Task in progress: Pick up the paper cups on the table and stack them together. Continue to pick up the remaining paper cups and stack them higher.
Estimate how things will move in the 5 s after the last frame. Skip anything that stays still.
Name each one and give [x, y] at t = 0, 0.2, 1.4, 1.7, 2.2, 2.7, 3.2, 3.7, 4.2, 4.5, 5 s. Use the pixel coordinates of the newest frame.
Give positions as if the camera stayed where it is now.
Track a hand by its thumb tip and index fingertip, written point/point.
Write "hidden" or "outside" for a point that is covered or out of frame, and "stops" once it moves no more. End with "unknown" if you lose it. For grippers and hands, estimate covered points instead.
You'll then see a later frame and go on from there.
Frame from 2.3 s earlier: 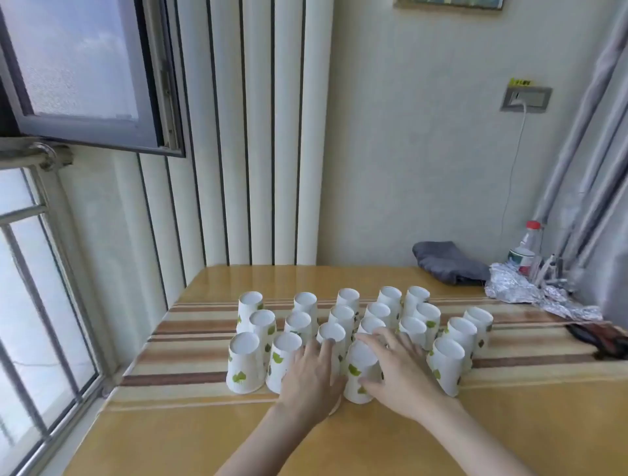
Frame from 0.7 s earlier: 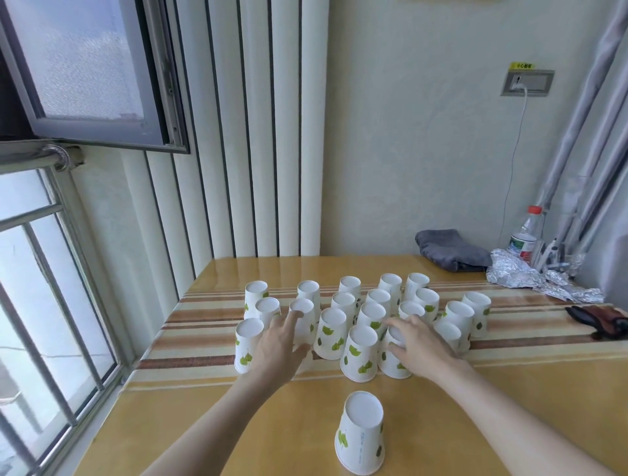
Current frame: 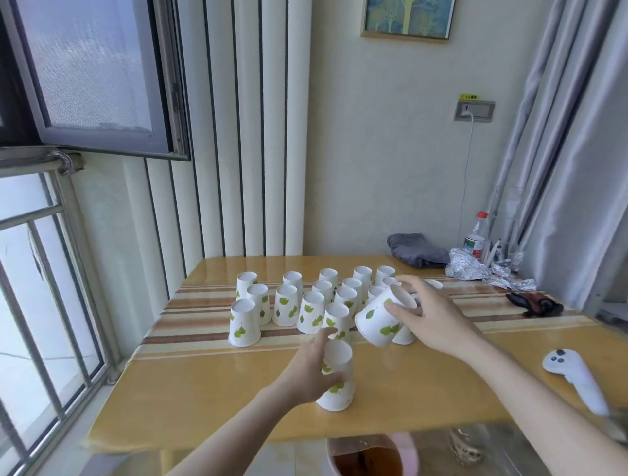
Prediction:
white leaf-print paper cup: [383, 317] [354, 336] [327, 343] [327, 343] hidden hidden hidden hidden hidden hidden hidden
white leaf-print paper cup: [244, 323] [244, 323] [311, 290] [325, 321] [328, 353] hidden hidden hidden hidden hidden hidden
white leaf-print paper cup: [404, 332] [404, 332] [400, 320] [398, 321] [373, 303] [328, 353] [328, 353] [328, 353] hidden hidden hidden
white leaf-print paper cup: [258, 302] [258, 302] [258, 302] [258, 302] [258, 302] [258, 302] [261, 300] [273, 267] [330, 346] [328, 357] hidden
white leaf-print paper cup: [337, 322] [337, 322] [337, 322] [337, 322] [337, 322] [337, 322] [336, 320] [372, 318] [377, 295] [335, 314] [332, 357]
left hand: [348, 372]/[337, 328] [332, 397]/[322, 341] [323, 291]/[308, 265] [336, 322]/[325, 293] [334, 354]/[317, 308] [253, 317]/[251, 314] [273, 296]/[248, 283] [285, 260]/[268, 252] [341, 343]/[330, 323] [329, 375]/[312, 324] [251, 296]/[246, 279]
right hand: [387, 301]/[391, 276] [351, 323]/[350, 296] [396, 312]/[402, 293] [388, 314]/[394, 297] [369, 297]/[380, 276] [319, 349]/[323, 320] [322, 316]/[333, 304] [361, 303]/[377, 292] [373, 283]/[381, 267] [327, 306]/[337, 283] [345, 296]/[351, 290]

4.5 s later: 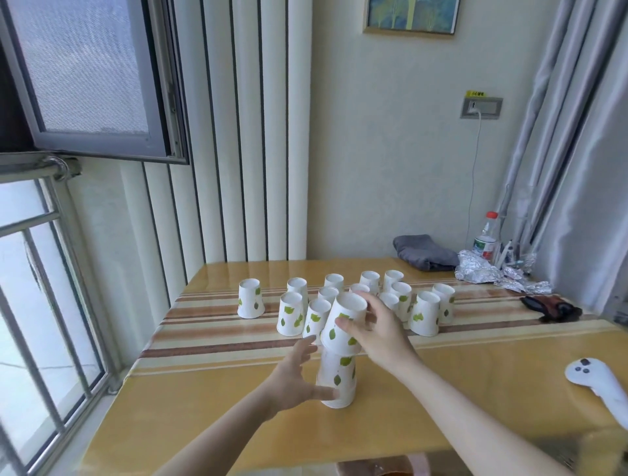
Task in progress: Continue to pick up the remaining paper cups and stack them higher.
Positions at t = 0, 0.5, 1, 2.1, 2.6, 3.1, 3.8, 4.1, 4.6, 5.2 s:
white leaf-print paper cup: [343, 324] [341, 369] [341, 369] hidden hidden hidden hidden hidden hidden hidden
white leaf-print paper cup: [250, 298] [250, 298] [255, 295] [340, 358] hidden hidden hidden hidden hidden hidden
white leaf-print paper cup: [389, 304] [389, 304] [382, 310] [364, 316] [338, 362] [338, 368] [338, 368] hidden hidden hidden
white leaf-print paper cup: [290, 313] [290, 313] [290, 313] [290, 313] [290, 313] [278, 284] [334, 324] [339, 343] hidden hidden
white leaf-print paper cup: [352, 308] [352, 308] [352, 308] [352, 308] [352, 308] [352, 308] [366, 317] [373, 298] [338, 345] [331, 358]
left hand: [339, 394]/[319, 337] [254, 307]/[248, 287] [266, 293]/[243, 279] [355, 374]/[341, 343] [286, 332]/[273, 309] [291, 288]/[276, 281] [341, 341]/[335, 310] [346, 365]/[336, 342] [317, 364]/[316, 335] [330, 313]/[317, 294]
right hand: [336, 319]/[346, 293] [354, 306]/[360, 298] [373, 304]/[385, 290] [364, 311]/[372, 287] [322, 378]/[338, 335] [362, 367]/[354, 329] [354, 308]/[366, 303] [367, 290]/[372, 275] [327, 345]/[339, 319] [420, 315]/[422, 294]

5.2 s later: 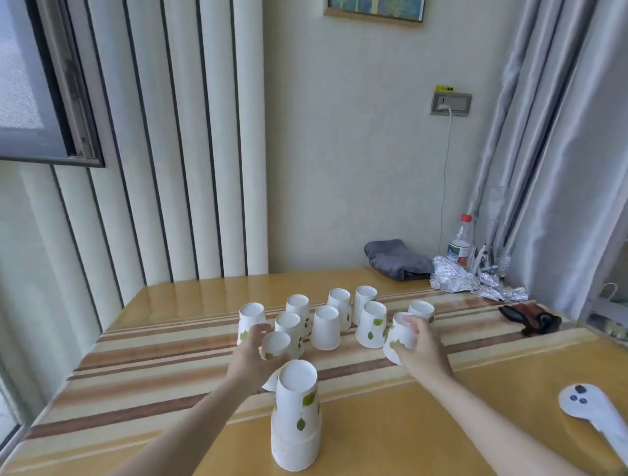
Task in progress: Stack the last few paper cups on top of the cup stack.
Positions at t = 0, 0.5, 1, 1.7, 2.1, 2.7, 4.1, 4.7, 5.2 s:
white leaf-print paper cup: [276, 357] [277, 301] [302, 382] hidden hidden hidden hidden hidden hidden
white leaf-print paper cup: [400, 339] [399, 339] [378, 311] [298, 386] [300, 378] [300, 378] hidden hidden hidden
white leaf-print paper cup: [251, 321] [251, 321] [251, 321] [251, 321] [254, 325] [257, 296] hidden hidden hidden
white leaf-print paper cup: [372, 325] [372, 325] [372, 325] [372, 325] [368, 322] [371, 327] [296, 391] stops
white leaf-print paper cup: [289, 331] [289, 331] [289, 331] [289, 331] [289, 331] [289, 331] [289, 331] [278, 298] [301, 300]
white leaf-print paper cup: [422, 315] [422, 315] [422, 315] [422, 315] [422, 315] [422, 315] [422, 315] [417, 323] [407, 309]
left hand: [291, 353]/[274, 327] [289, 300]/[279, 271] [319, 389]/[311, 348] [227, 367]/[217, 330] [274, 315]/[256, 293] [271, 302]/[257, 278] [259, 347]/[213, 308] [293, 302]/[274, 294] [315, 311]/[304, 274]
right hand: [398, 347]/[399, 320] [386, 329]/[408, 320] [371, 304]/[389, 281] [285, 395]/[292, 357] [366, 311]/[365, 298] [356, 317]/[373, 307] [342, 320]/[336, 314] [409, 318]/[421, 300] [397, 301]/[415, 292]

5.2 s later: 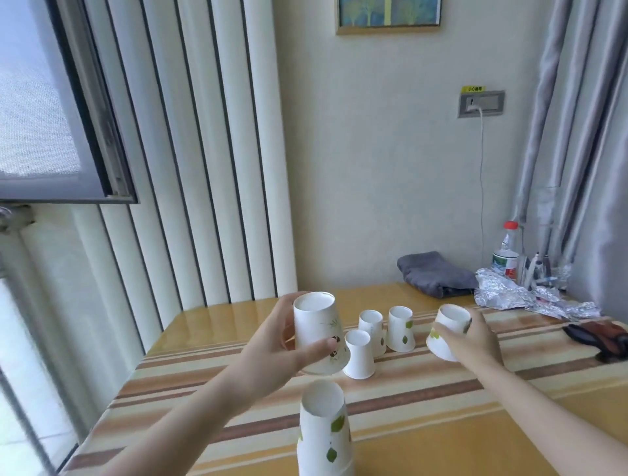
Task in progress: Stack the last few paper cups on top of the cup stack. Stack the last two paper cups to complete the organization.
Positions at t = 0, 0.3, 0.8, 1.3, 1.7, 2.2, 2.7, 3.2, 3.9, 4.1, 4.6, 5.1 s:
white leaf-print paper cup: [321, 333] [329, 400] [323, 446] hidden hidden hidden hidden hidden hidden hidden hidden hidden
white leaf-print paper cup: [448, 332] [402, 318] [331, 371] [338, 413] [338, 413] [338, 413] hidden hidden hidden hidden hidden hidden
white leaf-print paper cup: [324, 336] [324, 336] [324, 336] [324, 336] [325, 330] [302, 298] [317, 421] hidden hidden hidden hidden hidden
white paper cup: [358, 354] [358, 354] [358, 354] [358, 354] [355, 352] [361, 330] [366, 297] [320, 405] [322, 403] [322, 403] [323, 402] hidden
white leaf-print paper cup: [372, 332] [372, 332] [372, 332] [372, 332] [372, 332] [372, 332] [372, 332] [372, 332] [372, 332] [372, 333] [323, 277] [315, 388]
white leaf-print paper cup: [400, 329] [400, 329] [400, 329] [400, 329] [400, 329] [400, 329] [400, 329] [400, 329] [400, 329] [399, 327] [394, 284] [391, 312]
left hand: [337, 344]/[324, 302] [344, 423]/[333, 369] [270, 467]/[289, 392] [325, 342]/[309, 313] [334, 322]/[320, 304] [313, 288]/[298, 250] [340, 419]/[320, 347] [259, 418]/[261, 355] [378, 327]/[354, 292] [386, 333]/[369, 306] [336, 265]/[325, 249] [344, 384]/[333, 341]
right hand: [435, 324]/[455, 314] [394, 309]/[403, 284] [300, 393]/[311, 349] [368, 336]/[368, 328] [351, 354]/[364, 329] [349, 324]/[366, 311] [358, 284]/[376, 262] [305, 411]/[320, 362] [403, 326]/[402, 294] [393, 326]/[397, 301] [389, 278]/[402, 262] [390, 298]/[402, 272]

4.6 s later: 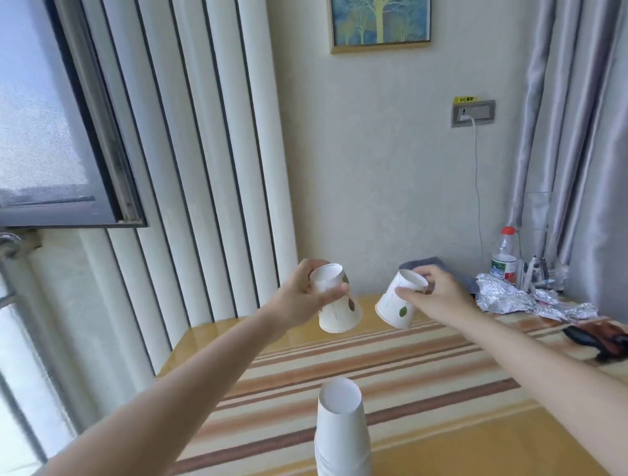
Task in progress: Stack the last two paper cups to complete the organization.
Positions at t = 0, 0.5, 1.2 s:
white leaf-print paper cup: [335, 297] [336, 408] hidden
white leaf-print paper cup: [400, 298] [403, 331] [339, 420]
left hand: [346, 285]/[334, 268] [363, 401]/[348, 359] [351, 448]/[336, 397]
right hand: [396, 292]/[407, 276] [402, 319]/[410, 291] [327, 428]/[328, 367]

